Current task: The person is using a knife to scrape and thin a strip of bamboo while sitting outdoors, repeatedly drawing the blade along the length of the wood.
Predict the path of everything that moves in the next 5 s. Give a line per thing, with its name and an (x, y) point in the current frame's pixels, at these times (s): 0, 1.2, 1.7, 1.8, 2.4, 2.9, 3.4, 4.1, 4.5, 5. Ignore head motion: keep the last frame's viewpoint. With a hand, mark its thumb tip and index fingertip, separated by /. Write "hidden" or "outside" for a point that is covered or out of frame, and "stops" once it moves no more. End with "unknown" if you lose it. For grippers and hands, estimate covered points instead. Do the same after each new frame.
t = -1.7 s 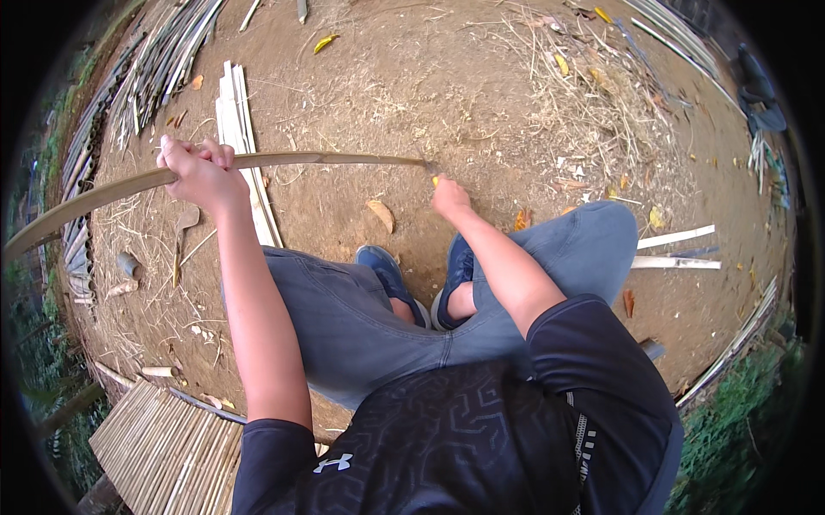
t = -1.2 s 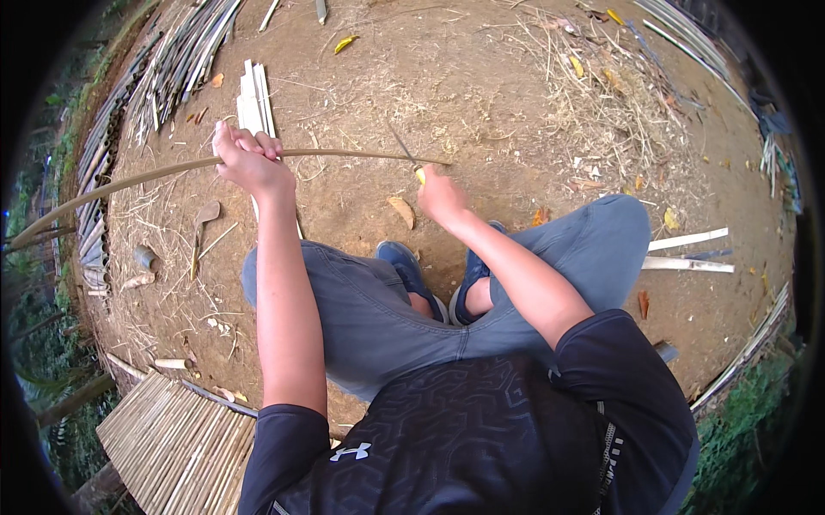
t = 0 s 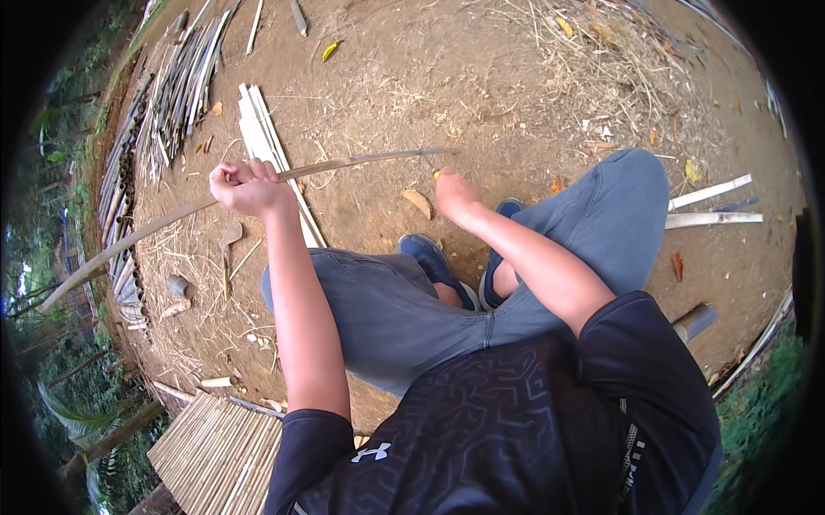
long bamboo strip: (258, 184) (257, 168) (260, 168) (259, 168) (269, 171) (269, 168) (269, 166) (272, 166) (270, 167) (267, 170)
yellow-handled knife: (433, 167) (452, 153) (448, 147) (440, 146) (440, 151) (446, 153) (450, 151) (454, 151) (461, 153) (461, 152)
left hand: (218, 172)/(235, 175) (229, 151)/(241, 152) (227, 152)/(241, 151) (227, 151)/(242, 150) (222, 158)/(236, 154) (222, 154)/(238, 148) stops
right hand: (446, 182)/(449, 177) (455, 179)/(461, 165) (457, 175)/(464, 162) (451, 176)/(456, 161) (450, 176)/(456, 164) (456, 176)/(462, 166) (459, 176)/(464, 164) (462, 179)/(468, 162) (464, 177)/(471, 163) (466, 175)/(469, 172)

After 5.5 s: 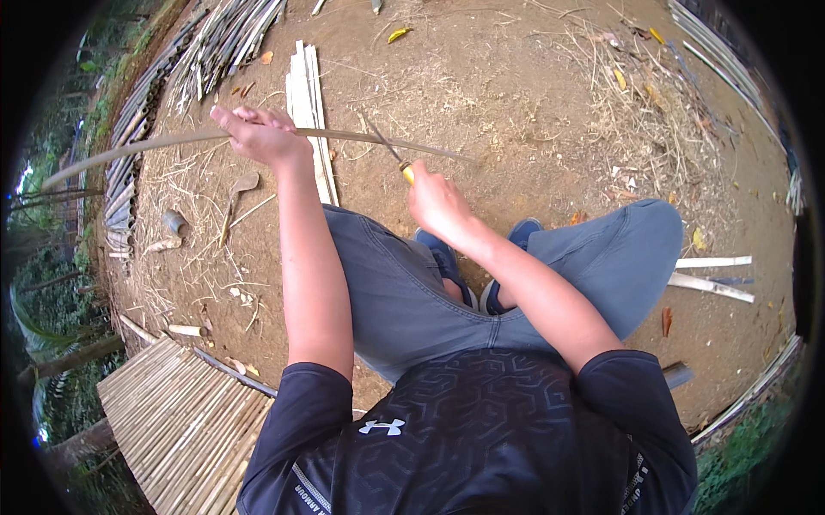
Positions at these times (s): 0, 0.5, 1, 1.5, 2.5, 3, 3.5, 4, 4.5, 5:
long bamboo strip: (271, 130) (268, 144) (269, 145) (269, 143) (314, 131) (313, 132) (312, 134) stops
yellow-handled knife: (397, 157) (384, 163) (413, 160) (426, 160) (443, 150) (421, 149) (422, 147) (419, 149) (400, 155) (440, 147)
left hand: (215, 114)/(251, 121) (214, 132)/(241, 134) (215, 133)/(244, 137) (213, 134)/(244, 135) (202, 147)/(233, 133) stops
right hand: (423, 194)/(423, 181) (409, 202)/(408, 185) (435, 194)/(433, 182) (438, 193)/(441, 179) (444, 184)/(452, 171) (431, 181)/(436, 169) (425, 179)/(431, 167) (422, 185)/(424, 177) (414, 189)/(414, 174) (429, 181)/(431, 169)

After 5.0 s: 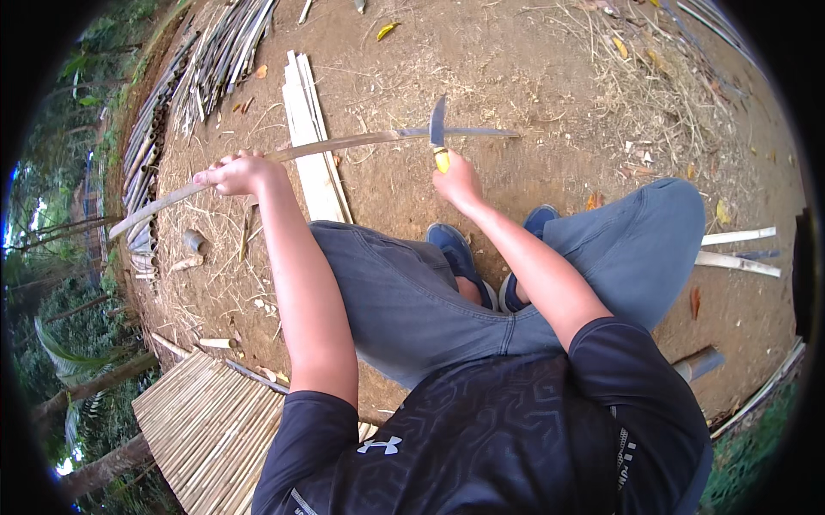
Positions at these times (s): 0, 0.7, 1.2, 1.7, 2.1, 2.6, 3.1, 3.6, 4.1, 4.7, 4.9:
long bamboo strip: (297, 152) (296, 155) (294, 153) (291, 154) (275, 126) (288, 137) (279, 141) (274, 142) (273, 140) (299, 133) (295, 129)
yellow-handled knife: (438, 142) (411, 151) (421, 146) (466, 130) (454, 112) (430, 118) (437, 117) (430, 118) (433, 122) (498, 130) (462, 118)
left hand: (198, 183)/(222, 166) (198, 185)/(222, 166) (199, 183)/(223, 165) (198, 187)/(222, 168) (210, 129)/(226, 126) (219, 127)/(234, 119) (209, 141)/(229, 131) (207, 145)/(231, 137) (202, 157)/(226, 141) (204, 157)/(223, 145) (203, 152)/(226, 135)
right hand: (431, 179)/(433, 165) (430, 179)/(431, 166) (427, 179)/(428, 167) (456, 156)/(463, 149) (466, 144)/(472, 137) (442, 140)/(456, 135) (453, 139)/(462, 131) (449, 136)/(459, 129) (457, 150)/(460, 142) (509, 150)/(513, 147) (475, 140)/(481, 136)

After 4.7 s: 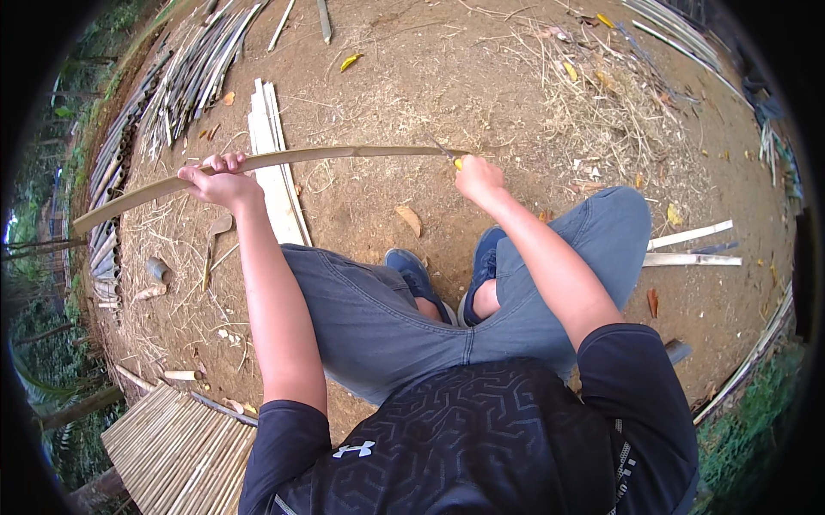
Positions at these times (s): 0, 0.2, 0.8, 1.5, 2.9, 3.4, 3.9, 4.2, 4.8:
long bamboo strip: (268, 160) (265, 155) (272, 155) (263, 137) (258, 145) (264, 139) (265, 148) (280, 141) (268, 140)
yellow-handled knife: (451, 157) (418, 146) (472, 160) (478, 161) (444, 169) (542, 119) (441, 117) (563, 112) (600, 87)
left hand: (180, 178)/(198, 167) (179, 172)/(201, 158) (181, 176)/(207, 156) (208, 141)/(229, 138) (197, 155)/(212, 143) (174, 211)/(193, 189) (175, 209)/(194, 190) (185, 179)/(206, 162) (220, 127)/(233, 127)
right hand: (462, 175)/(466, 172) (430, 167)/(436, 163) (483, 173)/(480, 172) (484, 170)/(489, 177) (452, 175)/(460, 176) (537, 125)/(541, 135) (449, 126)/(452, 128) (562, 119)/(564, 128) (595, 97)/(593, 106)

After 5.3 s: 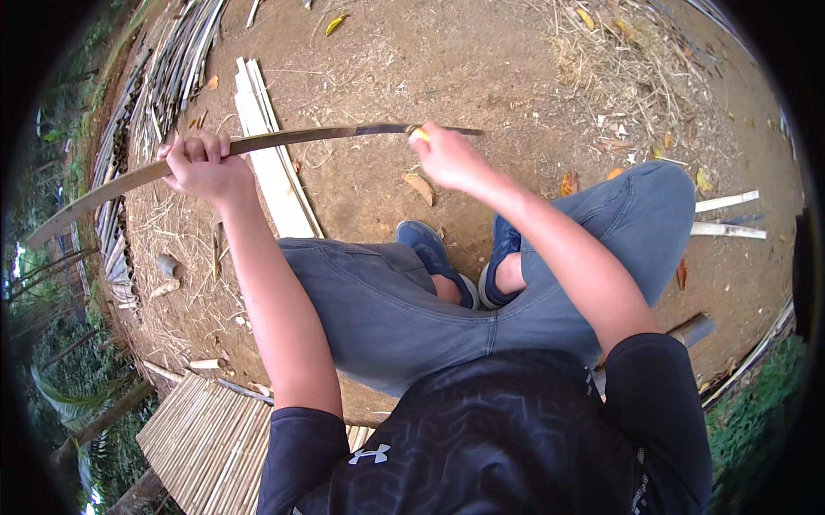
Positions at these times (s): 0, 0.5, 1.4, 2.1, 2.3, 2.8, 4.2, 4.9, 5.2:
long bamboo strip: (251, 144) (254, 157) (238, 162) (238, 160) (240, 161) (241, 158) (234, 157) stops
yellow-handled knife: (411, 130) (382, 143) (370, 136) (375, 133) (384, 130) (392, 133) (381, 128) (424, 115) (424, 110)
left hand: (182, 141)/(182, 154) (177, 161)/(187, 172) (183, 167)/(183, 175) (188, 169)/(182, 166) (190, 170)/(180, 162) (191, 169)/(178, 155) (187, 160)/(179, 164) (170, 143)/(175, 149) (172, 139)/(174, 145)
right hand: (415, 143)/(426, 143) (395, 166)/(407, 167) (396, 165)/(394, 155) (418, 157)/(408, 142) (418, 159)/(407, 148) (419, 164)/(412, 152) (428, 152)/(422, 141) (444, 134)/(444, 121) (451, 133)/(451, 119)

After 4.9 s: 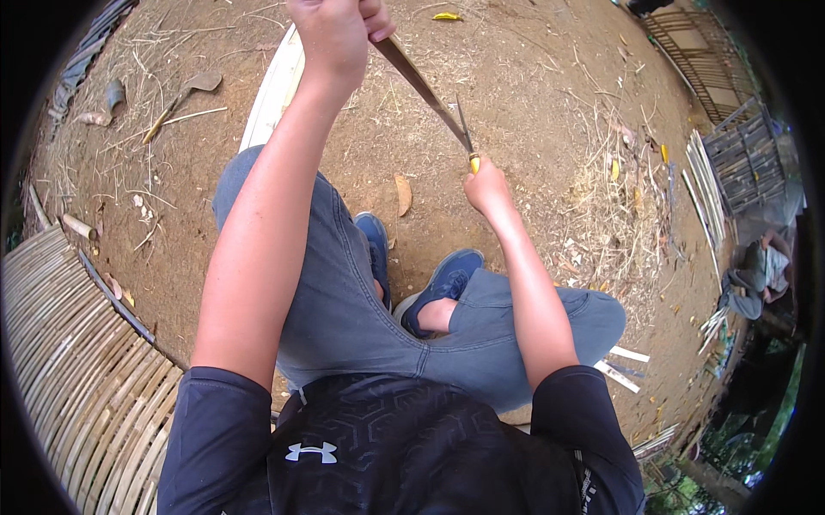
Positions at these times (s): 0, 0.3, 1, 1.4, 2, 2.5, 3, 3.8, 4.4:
long bamboo strip: (367, 28) (382, 34) (384, 27) (378, 36) (379, 36) (377, 29) (382, 28) (376, 32) (356, 25)
yellow-handled knife: (469, 147) (470, 142) (480, 164) (476, 155) (481, 174) (481, 167) (482, 167) (478, 167) (458, 130)
right hand: (472, 173)/(478, 163) (475, 176)/(482, 166) (477, 184)/(485, 173) (476, 186)/(485, 177) (477, 188)/(485, 182) (478, 184)/(486, 177) (480, 186)/(488, 175) (480, 191)/(484, 190) (460, 150)/(461, 155)

